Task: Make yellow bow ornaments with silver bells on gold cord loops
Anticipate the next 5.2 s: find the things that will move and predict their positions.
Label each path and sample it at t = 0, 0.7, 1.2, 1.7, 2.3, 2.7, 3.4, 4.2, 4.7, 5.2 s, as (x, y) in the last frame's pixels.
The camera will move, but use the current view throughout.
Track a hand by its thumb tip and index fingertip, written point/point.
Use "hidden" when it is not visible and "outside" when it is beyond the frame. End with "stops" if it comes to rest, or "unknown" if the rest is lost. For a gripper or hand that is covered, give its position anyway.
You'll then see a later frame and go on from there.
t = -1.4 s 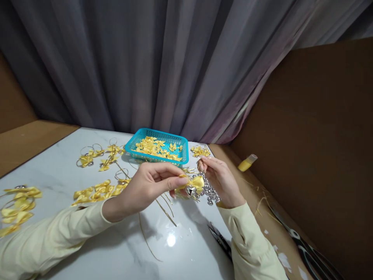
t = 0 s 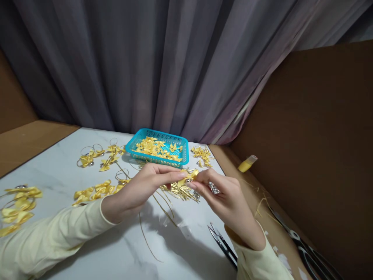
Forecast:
yellow ribbon bow with silver bell: (189, 177) (191, 178) (187, 175) (185, 172) (185, 173) (171, 202) (164, 209) (157, 218) stops
left hand: (188, 174)/(190, 182) (189, 173)/(188, 176) (188, 170)/(193, 181) (185, 167)/(187, 180) (184, 169)/(183, 182) (173, 197)/(174, 208) (162, 204)/(161, 214) (158, 199)/(159, 201) (158, 203)/(159, 212) (155, 197)/(157, 204)
right hand: (190, 183)/(198, 192) (199, 180)/(202, 193) (185, 188)/(181, 195) (208, 177)/(205, 184) (225, 180)/(216, 189) (193, 187)/(186, 183) (183, 195)/(181, 195) (184, 193)/(183, 196) (163, 179)/(164, 175) (172, 169)/(170, 172)

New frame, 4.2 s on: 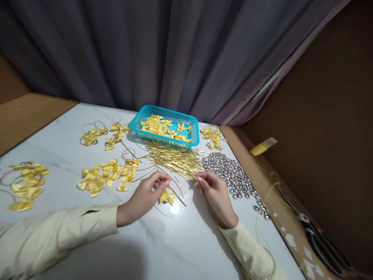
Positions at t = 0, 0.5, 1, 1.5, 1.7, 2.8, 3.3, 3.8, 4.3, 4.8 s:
gold cord piece: hidden hidden (181, 149) (170, 195) (174, 198) (179, 185) (179, 188) (182, 191) (180, 190) (177, 204)
left hand: (170, 181)/(171, 183) (170, 185)/(172, 194) (167, 179)/(169, 187) (168, 176)/(174, 172) (171, 178)/(169, 192) (166, 166)/(171, 167) (167, 167)/(174, 167) (171, 175)/(177, 184) (170, 183)/(169, 182) (172, 201)/(167, 207)
right hand: (197, 176)/(196, 179) (173, 160)/(174, 156) (183, 150)/(181, 154) (168, 187)/(170, 189) (173, 199)/(170, 192) (195, 168)/(197, 158) (189, 198)/(183, 194) (188, 193)/(185, 202) (186, 189)/(185, 199) (185, 205)/(185, 199)

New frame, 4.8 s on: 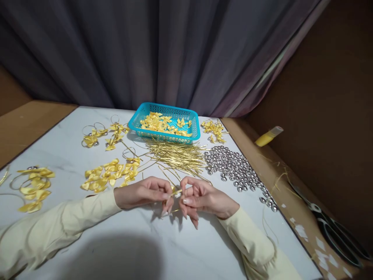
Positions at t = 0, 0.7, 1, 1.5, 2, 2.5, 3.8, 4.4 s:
gold cord piece: (177, 200) (177, 224) (178, 224) (178, 216) (178, 219) (179, 203) (179, 214) (179, 217)
left hand: (171, 196)/(168, 203) (176, 222)/(175, 223) (176, 223)/(174, 230) (176, 215)/(173, 222) (178, 219)/(171, 229) (178, 198)/(175, 210) (178, 213)/(169, 223) (177, 216)/(171, 226)
right hand: (185, 200)/(185, 194) (181, 231)/(182, 217) (179, 233)/(182, 215) (183, 223)/(182, 208) (179, 226)/(180, 206) (177, 208)/(180, 201) (180, 222)/(183, 218) (181, 226)/(181, 221)

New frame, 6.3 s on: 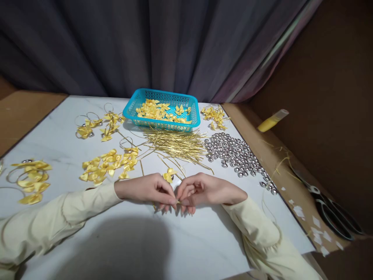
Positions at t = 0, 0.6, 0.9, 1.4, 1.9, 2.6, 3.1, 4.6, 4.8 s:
yellow ribbon bow with silver bell: (169, 175) (169, 175) (169, 175) (173, 174) (174, 172) (174, 173) (174, 174) (206, 153) (208, 136)
gold cord piece: (178, 201) (177, 194) (174, 182) (172, 185) (170, 187) (170, 190) (171, 190) (218, 171) (228, 175)
left hand: (177, 203)/(175, 212) (177, 194)/(176, 203) (173, 176)/(174, 184) (175, 169)/(176, 182) (172, 182)/(176, 181) (171, 183)/(170, 189) (171, 184)/(171, 187) (193, 148)/(189, 163) (192, 131)/(185, 148)
right hand: (182, 207)/(179, 202) (179, 200)/(177, 192) (180, 180)/(176, 178) (183, 179)/(177, 175) (183, 179)/(177, 178) (180, 182)/(176, 184) (181, 182)/(175, 185) (215, 163)/(214, 172) (221, 167)/(222, 177)

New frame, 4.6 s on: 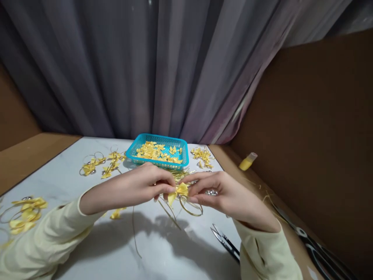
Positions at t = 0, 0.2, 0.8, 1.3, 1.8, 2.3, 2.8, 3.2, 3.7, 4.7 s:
yellow ribbon bow with silver bell: (178, 191) (178, 182) (170, 178) (179, 193) (182, 196) (183, 194) (184, 200) (183, 201) (182, 200) (184, 198)
gold cord piece: (191, 205) (195, 208) (182, 226) (189, 213) (188, 209) (188, 207) (192, 209) (190, 209) (187, 213) (190, 207)
left hand: (175, 187)/(172, 199) (173, 176)/(169, 188) (168, 173)/(165, 183) (175, 190)/(180, 198) (180, 191)/(179, 202) (187, 191)/(172, 203) (188, 193)/(173, 208) (185, 194)/(173, 207) (182, 202)/(167, 208) (182, 200)/(170, 206)
right hand: (189, 199)/(188, 206) (191, 201)/(191, 209) (187, 212)/(179, 225) (200, 198)/(191, 212) (202, 200)/(191, 208) (199, 197)/(192, 207) (198, 202)/(188, 209) (197, 202)/(190, 211) (195, 203)/(189, 211) (197, 203)/(187, 211)

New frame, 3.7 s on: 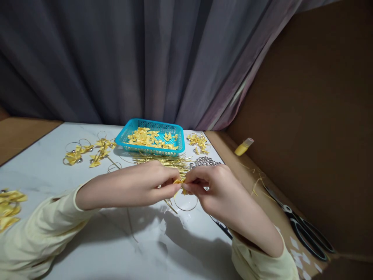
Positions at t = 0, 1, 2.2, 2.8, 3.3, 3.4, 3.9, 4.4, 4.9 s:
yellow ribbon bow with silver bell: (181, 186) (182, 183) (177, 192) (173, 196) (174, 193) (174, 193) (174, 197) (175, 200) (175, 196)
gold cord piece: (186, 198) (189, 193) (180, 206) (176, 208) (176, 208) (176, 208) (180, 210) (180, 210) (181, 205)
left hand: (180, 187)/(163, 194) (180, 185)/(166, 192) (177, 200)/(168, 206) (170, 205)/(166, 212) (171, 199)/(163, 212) (171, 199)/(162, 212) (178, 199)/(167, 215) (176, 196)/(166, 217) (175, 193)/(162, 210)
right hand: (194, 188)/(187, 196) (196, 188)/(186, 197) (191, 198)/(185, 209) (190, 201)/(185, 216) (187, 199)/(181, 210) (186, 200)/(182, 212) (188, 197)/(181, 210) (186, 198)/(179, 206) (184, 196)/(179, 201)

